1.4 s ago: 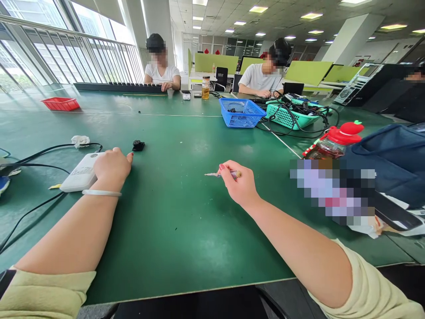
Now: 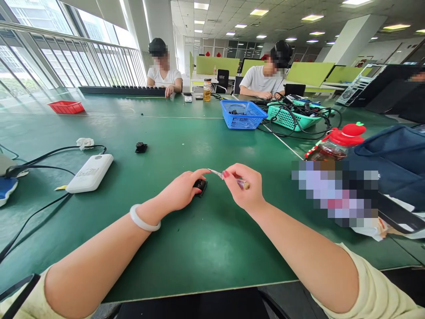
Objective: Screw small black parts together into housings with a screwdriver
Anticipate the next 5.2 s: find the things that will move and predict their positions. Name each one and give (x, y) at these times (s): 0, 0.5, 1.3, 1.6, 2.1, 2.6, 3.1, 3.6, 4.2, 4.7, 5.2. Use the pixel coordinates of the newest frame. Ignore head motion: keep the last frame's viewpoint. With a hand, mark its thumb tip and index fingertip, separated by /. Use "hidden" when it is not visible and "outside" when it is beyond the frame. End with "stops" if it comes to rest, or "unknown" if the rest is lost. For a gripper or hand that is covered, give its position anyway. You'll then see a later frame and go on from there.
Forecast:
clear-handled screwdriver: (228, 178) (224, 188) (208, 207) (211, 202) (229, 178) (230, 174) (228, 174) (216, 199) (214, 199) (212, 199) (227, 176)
left hand: (198, 189)/(209, 173) (204, 191)/(204, 176) (199, 187)/(205, 180) (200, 187)/(205, 180) (200, 187)/(205, 180) (200, 187)/(206, 181) (200, 186)/(205, 180) (200, 187)/(206, 181) (200, 186)/(206, 179) (199, 186)/(205, 175) (199, 186)/(206, 167)
right hand: (224, 171)/(225, 183) (220, 178)/(224, 196) (195, 216)/(209, 213) (200, 207)/(211, 209) (228, 164)/(224, 185) (229, 156)/(227, 177) (231, 157)/(231, 172) (206, 199)/(216, 206) (203, 203)/(214, 204) (201, 202)/(213, 202) (221, 168)/(221, 182)

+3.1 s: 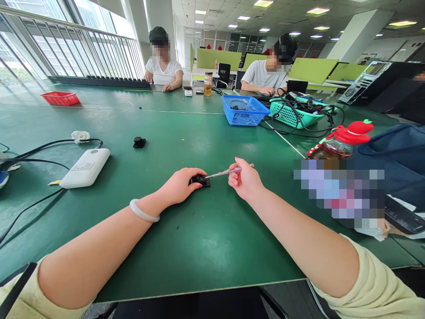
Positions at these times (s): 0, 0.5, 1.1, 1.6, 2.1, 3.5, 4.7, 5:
clear-handled screwdriver: (230, 171) (218, 196) (216, 196) (213, 196) (229, 173) (229, 174) (230, 163) (227, 164)
flat black housing plate: (200, 183) (199, 182) (200, 181) (199, 181) (200, 182) (200, 183) (188, 180) hidden
small black insert with metal contacts: hidden hidden hidden (203, 174) (210, 171) (212, 172) (212, 173) (208, 173)
left hand: (201, 183)/(205, 176) (201, 183)/(206, 177) (200, 182)/(206, 176) (200, 182)/(206, 172) (200, 182)/(206, 164) (199, 184)/(207, 165) (192, 183)/(192, 169) (206, 185)/(203, 176)
right hand: (234, 153)/(233, 169) (207, 196)/(217, 204) (203, 200)/(215, 201) (202, 200)/(214, 200) (223, 164)/(222, 179) (222, 165)/(225, 179) (229, 158)/(229, 163) (226, 160)/(225, 166)

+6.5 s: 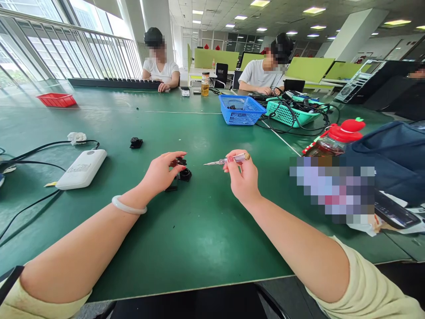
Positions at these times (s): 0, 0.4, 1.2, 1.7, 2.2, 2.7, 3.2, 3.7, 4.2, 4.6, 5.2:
round black socket ring: (185, 175) (185, 175) (186, 174) (196, 180) (140, 158) (122, 163) (122, 162) (122, 162) (122, 163) (120, 162) (117, 160)
left hand: (182, 165)/(185, 156) (186, 166)/(185, 166) (188, 165)/(186, 166) (201, 184)/(204, 179) (145, 159)/(147, 156) (121, 145)/(115, 151) (123, 152)/(119, 153) (119, 157)/(122, 153) (117, 162)/(124, 156) (127, 156)/(117, 150) unknown

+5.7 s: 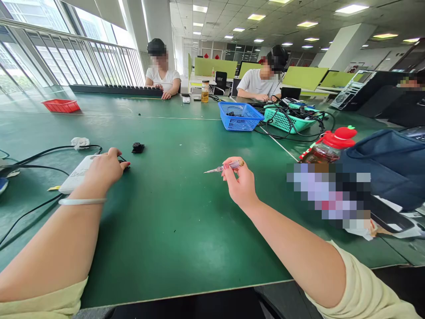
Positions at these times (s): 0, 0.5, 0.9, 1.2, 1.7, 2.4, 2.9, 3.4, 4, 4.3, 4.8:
clear-handled screwdriver: (224, 167) (224, 168) (223, 168) (227, 171) (220, 179) (199, 211) (221, 177) (219, 185) (212, 196) (206, 203) (208, 201)
flat black housing plate: hidden hidden (174, 169) (199, 189) (198, 186) stops
round black socket ring: (122, 160) (122, 163) (173, 166) (200, 184) (200, 182) stops
left hand: (130, 160)/(118, 155) (135, 164)/(119, 160) (177, 169)/(173, 167) (201, 189)/(208, 179) (201, 189)/(204, 173) (197, 186)/(204, 179) (198, 185)/(203, 177) (198, 185)/(197, 179) stops
right hand: (225, 165)/(223, 168) (225, 165)/(222, 169) (225, 165)/(223, 169) (230, 164)/(226, 171) (218, 174)/(218, 181) (190, 219)/(198, 216) (218, 170)/(215, 182) (215, 182)/(214, 191) (206, 196)/(206, 201) (203, 202)/(205, 206) (201, 201)/(205, 204)

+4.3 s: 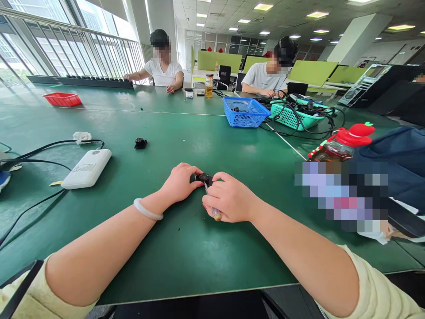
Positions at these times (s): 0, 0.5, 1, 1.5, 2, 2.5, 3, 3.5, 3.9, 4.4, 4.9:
clear-handled screwdriver: (212, 201) (214, 199) (222, 186) (231, 170) (233, 172) (225, 178) (223, 176) (231, 159) (232, 165) (229, 161) (235, 168)
flat black housing plate: (201, 180) (201, 180) (201, 180) (201, 181) (202, 183) (202, 182) (204, 179) (184, 173) (188, 177) (180, 175) (176, 177)
small black insert with metal contacts: hidden hidden (206, 169) (218, 158) (218, 158) (218, 158) (218, 158) (218, 158) (217, 160) (214, 161) (214, 183)
left hand: (201, 182)/(203, 176) (201, 182)/(202, 177) (202, 182)/(203, 172) (203, 185)/(204, 172) (203, 185)/(206, 175) (203, 184)/(206, 174) (204, 182)/(207, 173) (186, 175)/(184, 165) (199, 181)/(191, 171) (206, 186)/(211, 175) (214, 188)/(213, 172)
right hand: (208, 200)/(210, 204) (207, 199)/(210, 202) (216, 185)/(215, 190) (231, 160)/(226, 173) (231, 161)/(227, 177) (219, 173)/(222, 187) (217, 172)/(216, 184) (228, 159)/(224, 161) (232, 156)/(228, 168) (225, 158)/(221, 162) (235, 156)/(228, 171)

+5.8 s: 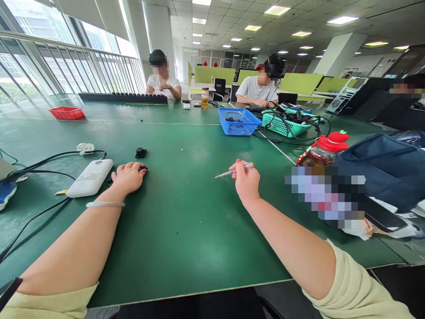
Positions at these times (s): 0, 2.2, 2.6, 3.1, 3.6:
round black socket ring: (143, 168) (129, 170) (133, 170) hidden hidden
left hand: (145, 167)/(145, 167) (138, 171)/(125, 167) (132, 161)/(122, 167) (141, 163)/(131, 162) (138, 162)/(127, 165)

